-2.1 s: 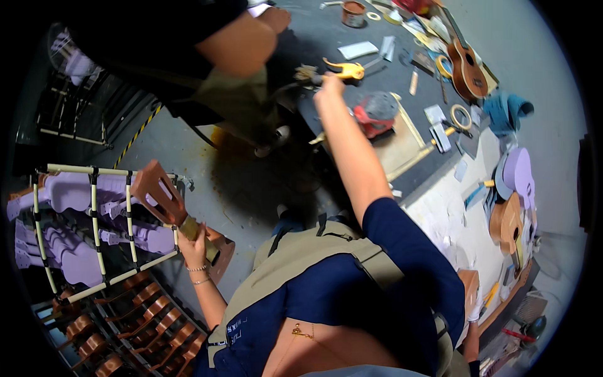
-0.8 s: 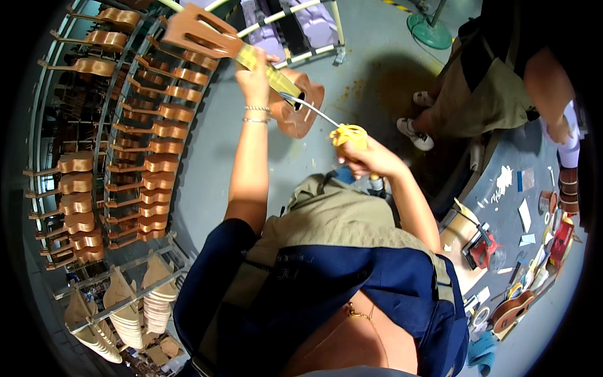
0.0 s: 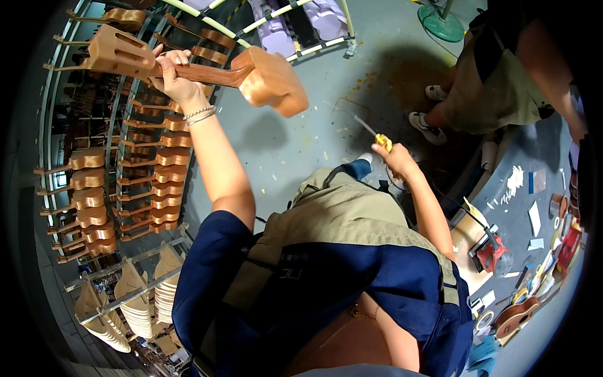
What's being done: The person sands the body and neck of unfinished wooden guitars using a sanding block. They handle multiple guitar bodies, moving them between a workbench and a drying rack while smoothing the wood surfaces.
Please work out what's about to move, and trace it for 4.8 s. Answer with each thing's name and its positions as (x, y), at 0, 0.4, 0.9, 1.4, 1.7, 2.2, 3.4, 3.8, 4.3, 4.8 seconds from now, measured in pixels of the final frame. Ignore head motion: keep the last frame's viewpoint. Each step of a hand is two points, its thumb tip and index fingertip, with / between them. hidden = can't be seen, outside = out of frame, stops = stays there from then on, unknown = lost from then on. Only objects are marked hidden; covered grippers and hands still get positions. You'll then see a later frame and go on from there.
wooden guitar with slotted headstock: (254, 77) (263, 83) (255, 91) (288, 102) (292, 104) (314, 106) (187, 133) (135, 120) (110, 103) (112, 93)
yellow air blow gun: (383, 143) (360, 151) (379, 163) (338, 133) (369, 124) (542, 251) hidden hidden hidden hidden
left hand: (160, 54)/(161, 46) (145, 65)/(163, 51) (138, 65)/(160, 68) (241, 30)/(242, 34) (235, 27)/(252, 27) (264, 43)/(276, 47) (104, 134)/(105, 134) (67, 119)/(67, 120) (53, 104)/(53, 106) (57, 95)/(51, 99)
right hand: (366, 149)/(378, 163) (354, 144)/(366, 161) (376, 167)/(379, 182) (333, 139)/(351, 129) (334, 137)/(344, 124) (549, 248)/(544, 232) (247, 51)/(246, 51) (208, 44)/(207, 45) (188, 38)/(188, 39) (188, 49)/(188, 49)

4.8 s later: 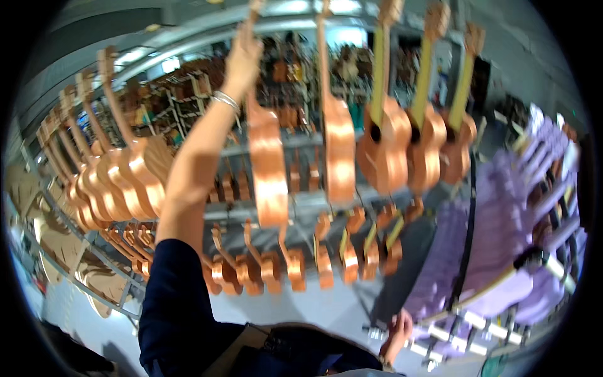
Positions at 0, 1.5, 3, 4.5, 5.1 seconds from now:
wooden guitar with slotted headstock: (267, 151) (279, 144) hidden hidden hidden
left hand: (251, 40)/(238, 24) (398, 237)/(395, 228) unknown
right hand: (401, 313)/(400, 311) (393, 357)/(391, 355) unknown

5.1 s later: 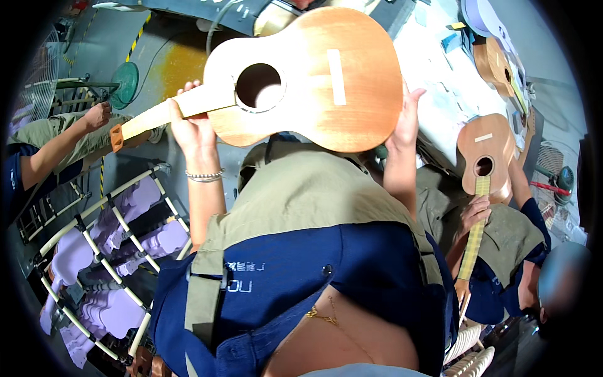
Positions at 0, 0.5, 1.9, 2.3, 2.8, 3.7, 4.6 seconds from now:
wooden guitar with taped fretboard: (283, 85) (332, 68) (386, 22) (450, 8) outside hidden hidden
white sanding block: hidden hidden hidden hidden (430, 20) (416, 29) (425, 15)
left hand: (168, 101)/(182, 89) (196, 82)/(213, 68) outside outside unknown
right hand: (427, 89)/(390, 66) (456, 75)/(417, 56) (429, 75)/(413, 54) (406, 30)/(403, 31) (425, 12)/(430, 12) (401, 55)/(406, 24) (413, 55)/(423, 20)

